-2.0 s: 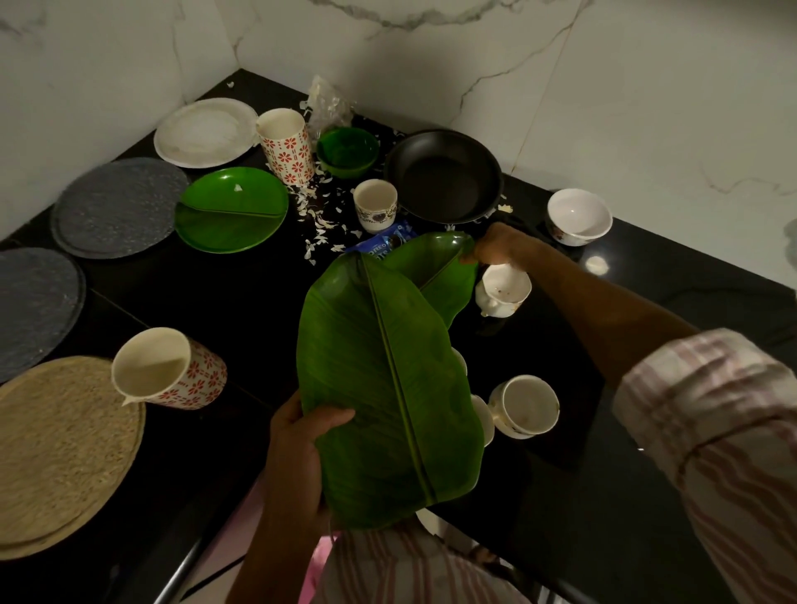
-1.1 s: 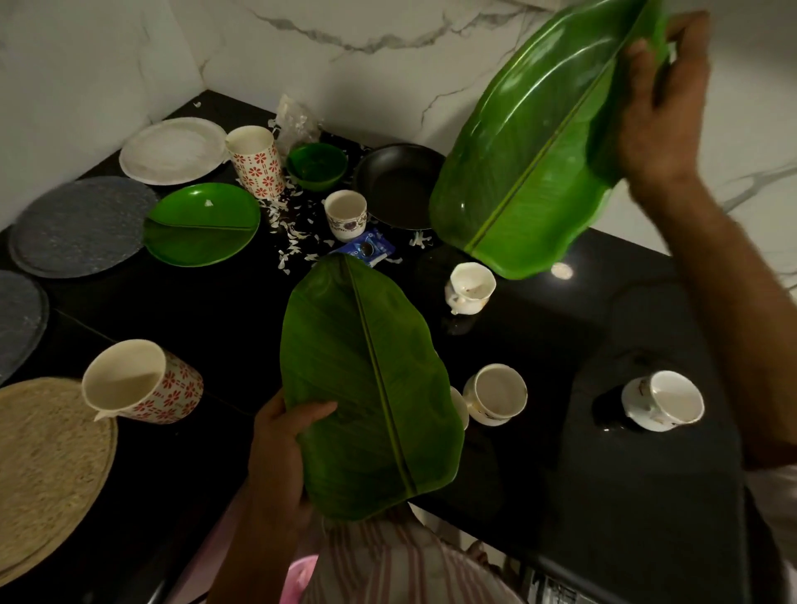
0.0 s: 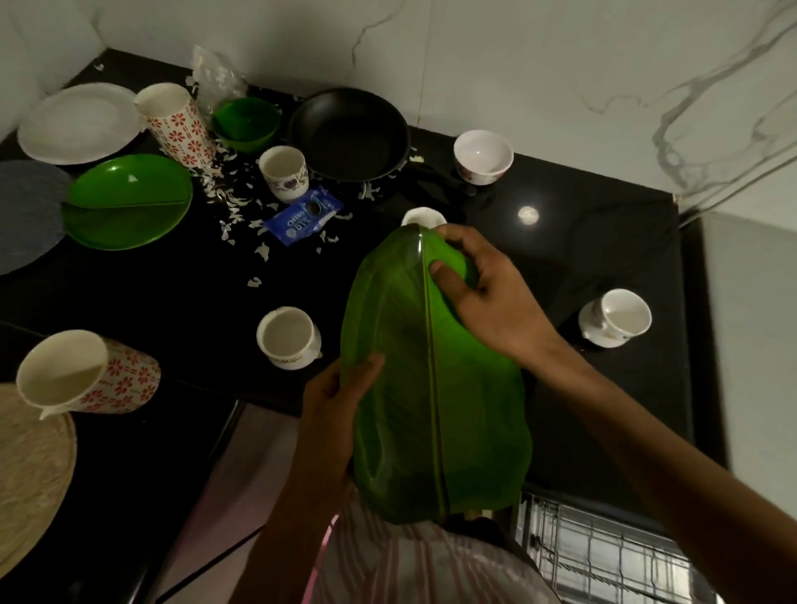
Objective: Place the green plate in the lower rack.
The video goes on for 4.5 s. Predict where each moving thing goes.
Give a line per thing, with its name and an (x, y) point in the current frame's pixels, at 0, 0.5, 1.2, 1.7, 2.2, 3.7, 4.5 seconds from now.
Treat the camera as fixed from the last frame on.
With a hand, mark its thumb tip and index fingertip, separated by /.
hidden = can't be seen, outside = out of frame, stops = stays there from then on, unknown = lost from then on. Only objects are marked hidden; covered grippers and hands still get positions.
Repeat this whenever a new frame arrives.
green leaf-shaped plate: (436, 374) (533, 463) outside outside outside outside outside
left hand: (386, 358)/(395, 351) (486, 463)/(485, 432) outside outside outside outside outside
right hand: (436, 266)/(433, 237) (579, 451)/(565, 437) outside outside outside unknown

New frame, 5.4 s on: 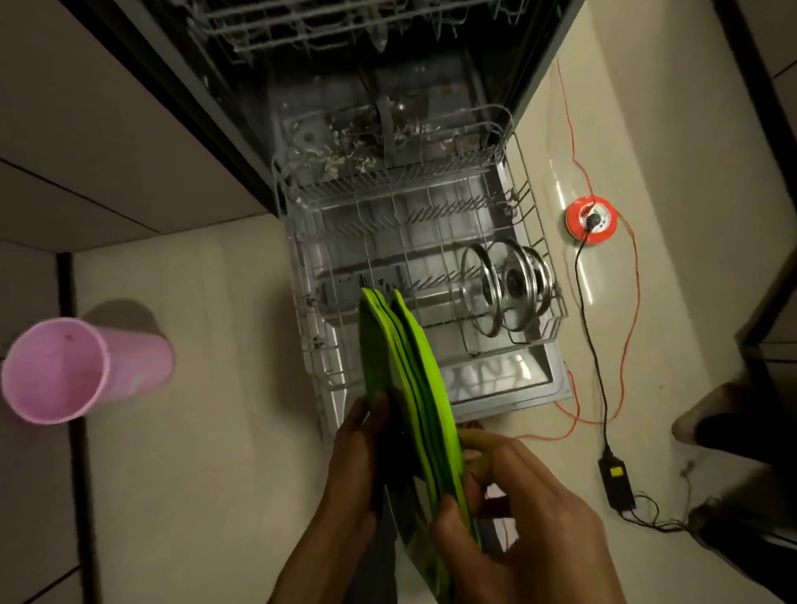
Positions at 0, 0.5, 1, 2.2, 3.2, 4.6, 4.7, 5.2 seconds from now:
green leaf-shaped plate: (398, 423) (446, 391) (427, 388) (419, 400) (414, 396) (384, 373) (386, 370) (388, 365)
green leaf-shaped plate: (417, 423) (463, 387) (436, 386) (428, 399) (430, 393) (397, 370) (402, 366) (404, 362)
green leaf-shaped plate: (428, 421) (472, 383) (447, 382) (438, 394) (438, 390) (457, 349) (487, 311) (464, 283)
green leaf-shaped plate: (442, 417) (483, 334) (509, 283) (467, 289) (442, 314) stops
left hand: (395, 395)/(411, 399) (427, 363)/(436, 361) (418, 361)/(430, 364) (409, 379)/(425, 378) (404, 369)/(412, 370) (374, 364)/(390, 364) (374, 359)/(387, 360) (377, 357)/(389, 355)

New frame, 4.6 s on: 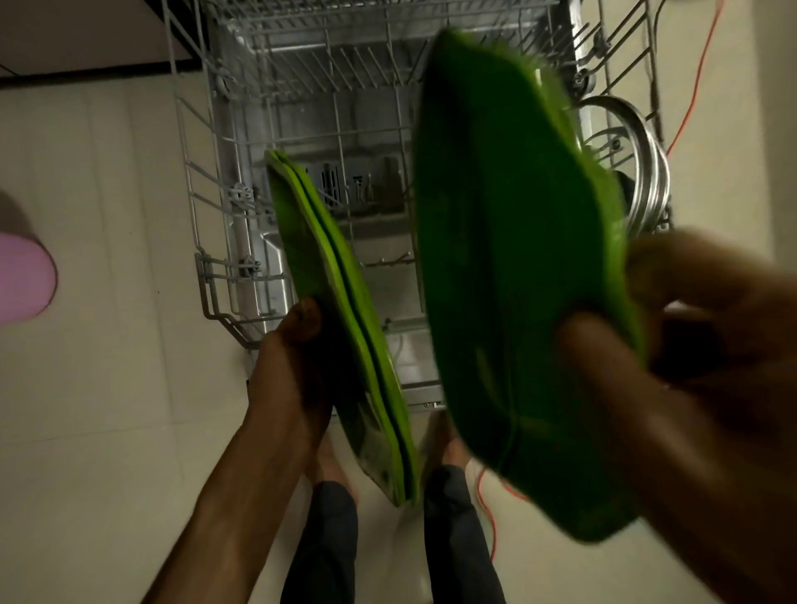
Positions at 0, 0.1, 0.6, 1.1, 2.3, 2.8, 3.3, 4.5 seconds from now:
green leaf-shaped plate: (336, 330) (340, 323) (343, 315) (346, 323) (359, 307) (358, 314) (366, 337) (370, 354)
green leaf-shaped plate: (361, 326) (373, 319) (377, 312) (381, 318) (404, 301) (400, 294) (571, 173) (453, 206)
green leaf-shaped plate: (523, 286) (619, 188) (523, 153) (489, 188) (487, 180) stops
left hand: (319, 310)/(348, 313) (318, 301)/(343, 304) (324, 297)/(347, 295) (326, 300)/(351, 303) (326, 295)/(343, 288) (333, 294)/(358, 291) (338, 313)/(360, 317) (347, 323)/(373, 333)
right hand: (532, 279)/(567, 301) (605, 175)/(624, 215) (551, 160)/(562, 193) (504, 171)/(516, 189) (368, 336)/(402, 306) (385, 336)/(431, 352) (606, 170)/(638, 191) (463, 217)/(493, 210)

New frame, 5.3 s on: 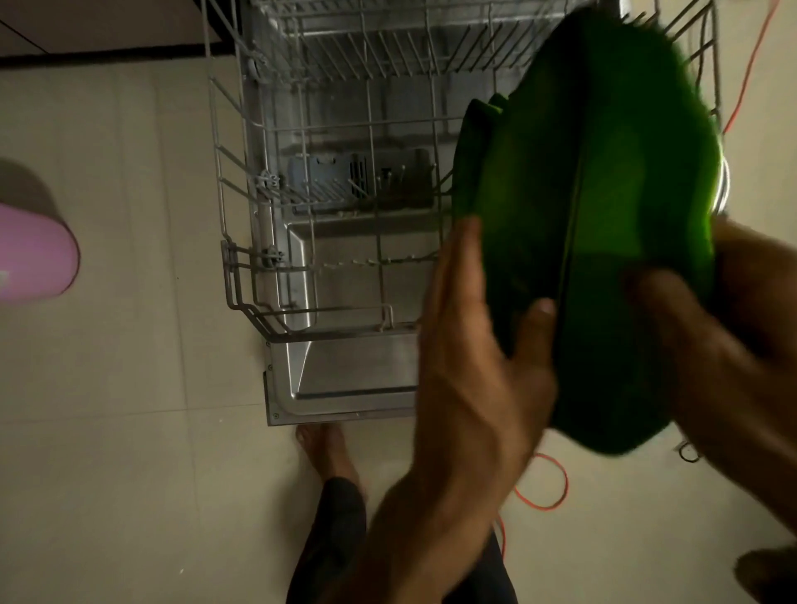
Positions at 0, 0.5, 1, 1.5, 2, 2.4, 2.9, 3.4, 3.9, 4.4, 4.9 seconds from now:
green leaf-shaped plate: (588, 237) (538, 143) (495, 166) (467, 190) (469, 198) (465, 184) (472, 190) (464, 214) stops
left hand: (546, 293)/(489, 215) (569, 272)/(564, 233) (519, 276)/(535, 251) (486, 276)/(496, 239) (486, 271)/(490, 228) (492, 253)/(490, 255) (508, 267)/(507, 272) (582, 217)/(492, 116) unknown
right hand: (632, 257)/(614, 240) (567, 179)/(570, 193) (526, 181)/(537, 167) (492, 219)/(504, 185) (499, 277)/(501, 244) (500, 276)/(499, 275) (546, 248)/(541, 254) (631, 166)/(640, 100) unknown

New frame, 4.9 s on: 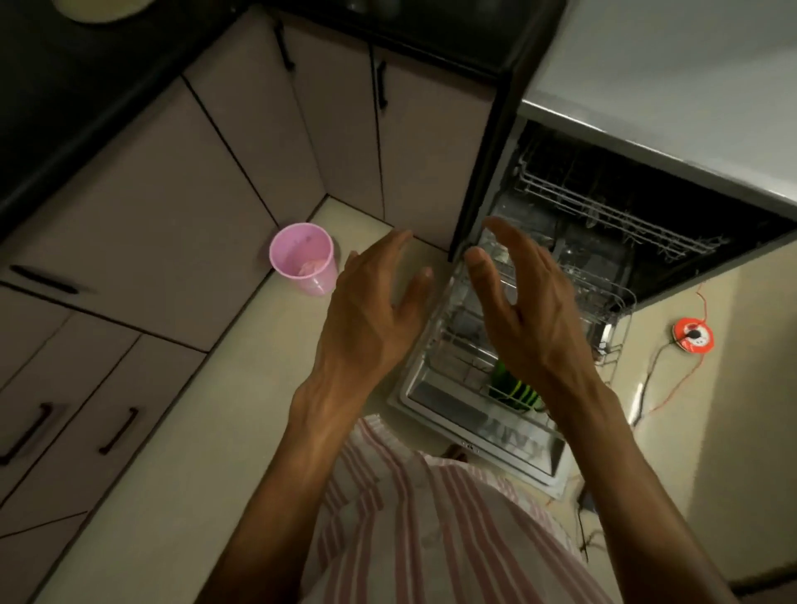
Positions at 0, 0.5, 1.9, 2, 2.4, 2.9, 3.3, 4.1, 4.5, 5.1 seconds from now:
left hand: (421, 267)/(397, 227) (210, 172)/(192, 135) outside outside outside outside outside outside outside outside
right hand: (466, 254)/(480, 214) (218, 137)/(269, 118) outside outside outside outside outside outside outside outside

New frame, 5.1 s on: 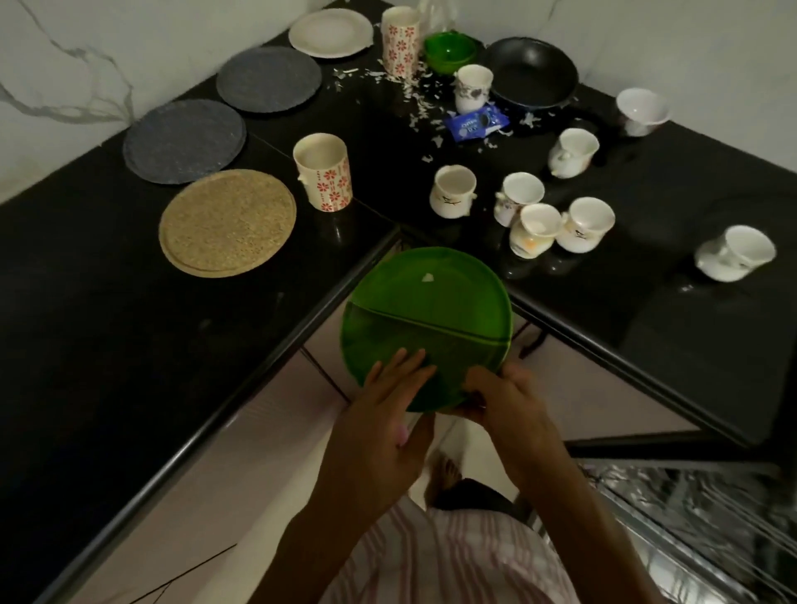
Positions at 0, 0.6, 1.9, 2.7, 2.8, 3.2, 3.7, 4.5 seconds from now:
round green plate: (427, 328) (556, 519) outside outside outside outside outside outside
left hand: (432, 410)/(434, 362) (552, 596)/(571, 506) outside outside outside outside outside outside
right hand: (462, 382)/(445, 384) (585, 558)/(562, 562) outside outside outside outside outside outside

